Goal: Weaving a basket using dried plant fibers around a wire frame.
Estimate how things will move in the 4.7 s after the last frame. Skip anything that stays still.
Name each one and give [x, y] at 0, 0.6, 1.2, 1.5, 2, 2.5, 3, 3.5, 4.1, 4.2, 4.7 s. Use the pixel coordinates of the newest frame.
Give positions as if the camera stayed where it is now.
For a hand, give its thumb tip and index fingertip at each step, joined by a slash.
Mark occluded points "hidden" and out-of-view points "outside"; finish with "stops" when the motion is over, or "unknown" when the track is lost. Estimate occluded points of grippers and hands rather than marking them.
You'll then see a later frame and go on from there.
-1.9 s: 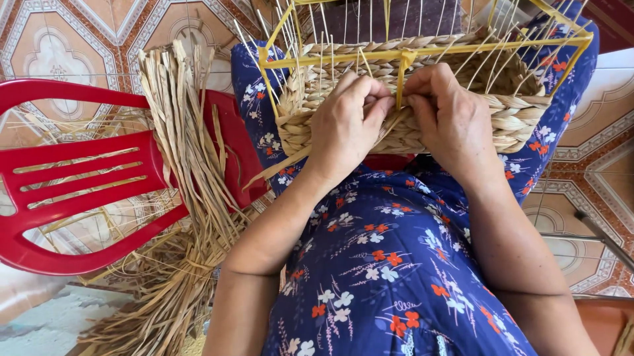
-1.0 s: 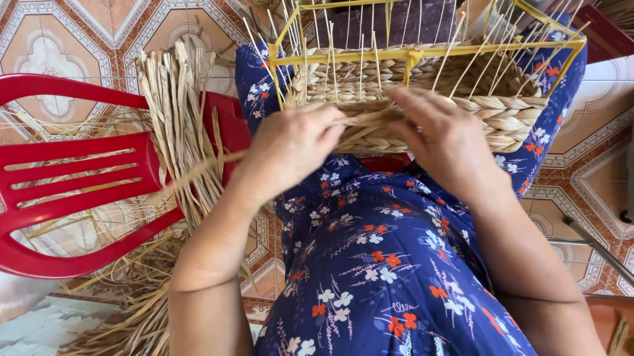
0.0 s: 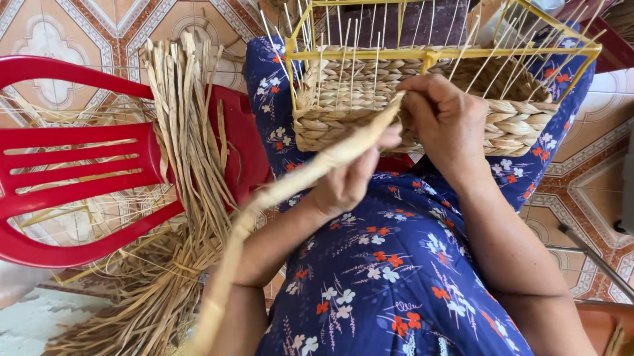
dried fiber weaving strands: [317, 168] [296, 103] [346, 115] [333, 98] [322, 72] [289, 120] [336, 126] [295, 117] [277, 92] [279, 71] [231, 59]
left hand: [371, 154]/[390, 131] [365, 124]/[368, 96] [348, 107]/[356, 102] [366, 111]/[362, 96] [375, 87]/[374, 80] [369, 123]/[361, 88] [319, 118]/[309, 119] [346, 132]/[359, 96] [246, 77]/[295, 110] [286, 78]/[325, 96] [337, 92]/[343, 88]
right hand: [410, 93]/[404, 85] [399, 91]/[407, 85] [377, 133]/[372, 95] [379, 109]/[382, 93] [398, 95]/[400, 80] [381, 103]/[377, 92] [381, 95]/[390, 94] [396, 91]/[401, 84] [358, 110]/[362, 97] [361, 105]/[367, 94] [368, 94]/[371, 87]

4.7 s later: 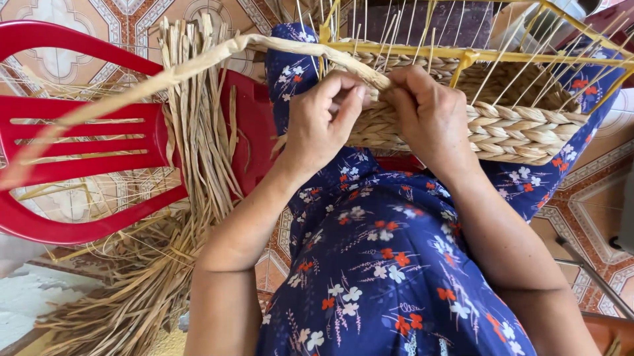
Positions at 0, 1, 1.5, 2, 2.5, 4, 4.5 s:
dried fiber weaving strands: [258, 44] [341, 113] [310, 94] [289, 83] [316, 91] [296, 76] [296, 38]
left hand: [362, 86]/[368, 82] [357, 121]/[340, 97] [343, 124]/[337, 109] [317, 131]/[295, 99] [368, 88]/[375, 78] [330, 124]/[321, 95] [346, 99]/[343, 99]
right hand: [391, 91]/[394, 83] [383, 89]/[392, 81] [376, 107]/[372, 89] [368, 104]/[372, 92] [378, 103]/[384, 91] [346, 105]/[348, 92] [367, 90]/[367, 78]

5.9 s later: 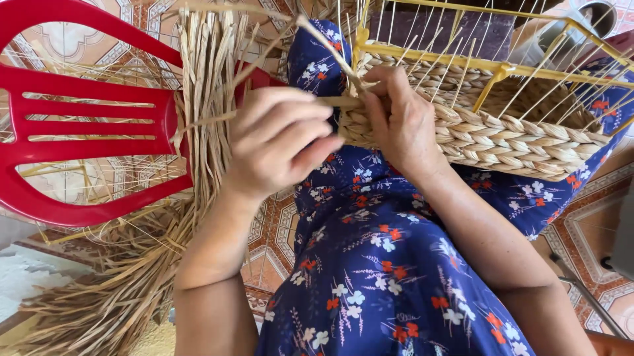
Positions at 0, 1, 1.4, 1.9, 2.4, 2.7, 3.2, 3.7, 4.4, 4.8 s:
woven basket with yellow wire frame: [477, 96] [481, 91] [477, 89] [476, 90] [475, 96] [478, 95] [506, 105] [465, 111] [481, 103] [462, 102]
dried fiber weaving strands: [317, 99] [347, 94] [322, 100] [285, 87] [295, 96] [306, 103] [335, 111] [489, 206] [506, 198] [453, 66]
left hand: [344, 138]/[323, 121] [328, 79]/[337, 73] [305, 65]/[314, 68] [219, 66]/[257, 71] [338, 106]/[335, 82] [343, 94]/[338, 83] [306, 57]/[316, 55] [364, 103]/[372, 57] [395, 111]/[358, 66] [403, 166]/[391, 152]
right hand: [365, 96]/[368, 83] [377, 123]/[369, 97] [409, 125]/[396, 115] [401, 123]/[390, 113] [364, 91]/[358, 74] [351, 94]/[355, 68] [387, 115]/[405, 104] [564, 154]/[569, 144] [558, 145]/[582, 118] [565, 129]/[576, 125]

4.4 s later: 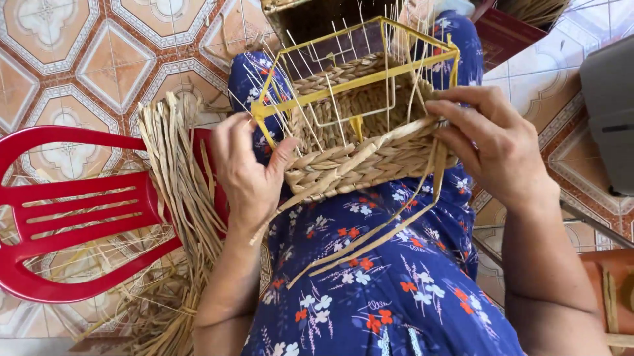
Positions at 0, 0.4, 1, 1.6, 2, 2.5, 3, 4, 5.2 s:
dried fiber weaving strands: [416, 183] [340, 91] [360, 99] [335, 157] [381, 137] [377, 72] [393, 131] [311, 159] [312, 145]
left hand: [300, 141]/[260, 117] [292, 186]/[282, 178] [440, 152]/[449, 138] [461, 198]/[401, 156] [383, 149]/[374, 148] [358, 110]/[380, 112] [395, 138]/[397, 131] [357, 161]/[376, 134] [369, 150]/[366, 130]
right hand: [439, 126]/[438, 100] [449, 110]/[453, 104] [440, 108]/[439, 95] [429, 108]/[430, 105] [451, 99]/[445, 95] [414, 120]/[416, 109] [419, 112]/[417, 101] [414, 124]/[410, 108] [393, 124]/[391, 115]

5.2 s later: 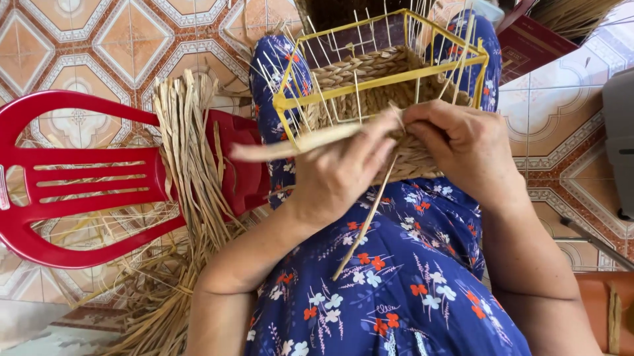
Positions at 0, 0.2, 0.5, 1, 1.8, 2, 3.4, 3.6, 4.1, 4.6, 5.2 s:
dried fiber weaving strands: [332, 136] [359, 146] [373, 150] [347, 152] [366, 119] [385, 143] [381, 159] [380, 160] [379, 164] stops
left hand: [390, 147]/[390, 126] [353, 150]/[353, 139] [386, 177]/[366, 148] [295, 157]/[324, 181] [366, 151]/[369, 133] [371, 143]/[372, 124] [378, 136]/[380, 121] [379, 132]/[378, 125] [380, 132]/[373, 133] [360, 145]/[355, 148] [375, 142]/[353, 153]
right hand: [417, 122]/[416, 113] [413, 128]/[413, 118] [416, 121]/[421, 112] [397, 143]/[394, 125] [413, 153]/[391, 124] [403, 152]/[391, 125] [394, 131]/[397, 124] [400, 136]/[401, 128] [395, 133]/[401, 123] [399, 129]/[407, 118] [463, 114]/[462, 109]

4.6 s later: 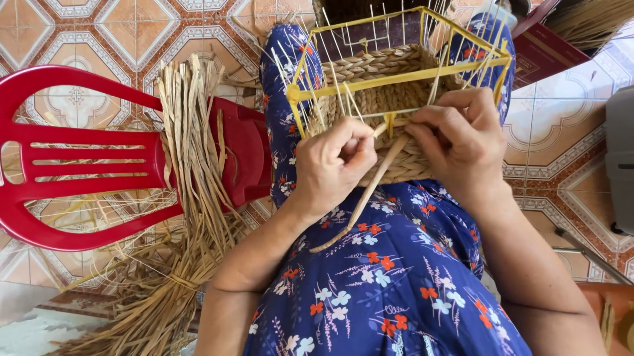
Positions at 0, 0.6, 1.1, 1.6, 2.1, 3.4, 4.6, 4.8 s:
woven basket with yellow wire frame: [398, 99] [396, 102] [398, 100] [404, 104] [404, 106] [385, 111] [416, 105] [416, 105]
dried fiber weaving strands: [384, 158] [385, 158] [372, 150] [366, 151] [333, 146] [364, 165] [383, 165] [383, 166]
left hand: [372, 139]/[368, 141] [386, 136]/[364, 147] [337, 154]/[329, 147] [349, 206]/[310, 123] [309, 148]/[334, 135] [237, 128]/[234, 113] [204, 144]/[204, 141] [203, 141]/[206, 143]
right hand: [411, 125]/[421, 114] [480, 112]/[479, 108] [423, 126]/[429, 122] [434, 134]/[430, 123] [381, 147]/[377, 130] [448, 133]/[450, 127] [497, 135]/[490, 135] [495, 136]/[492, 136]

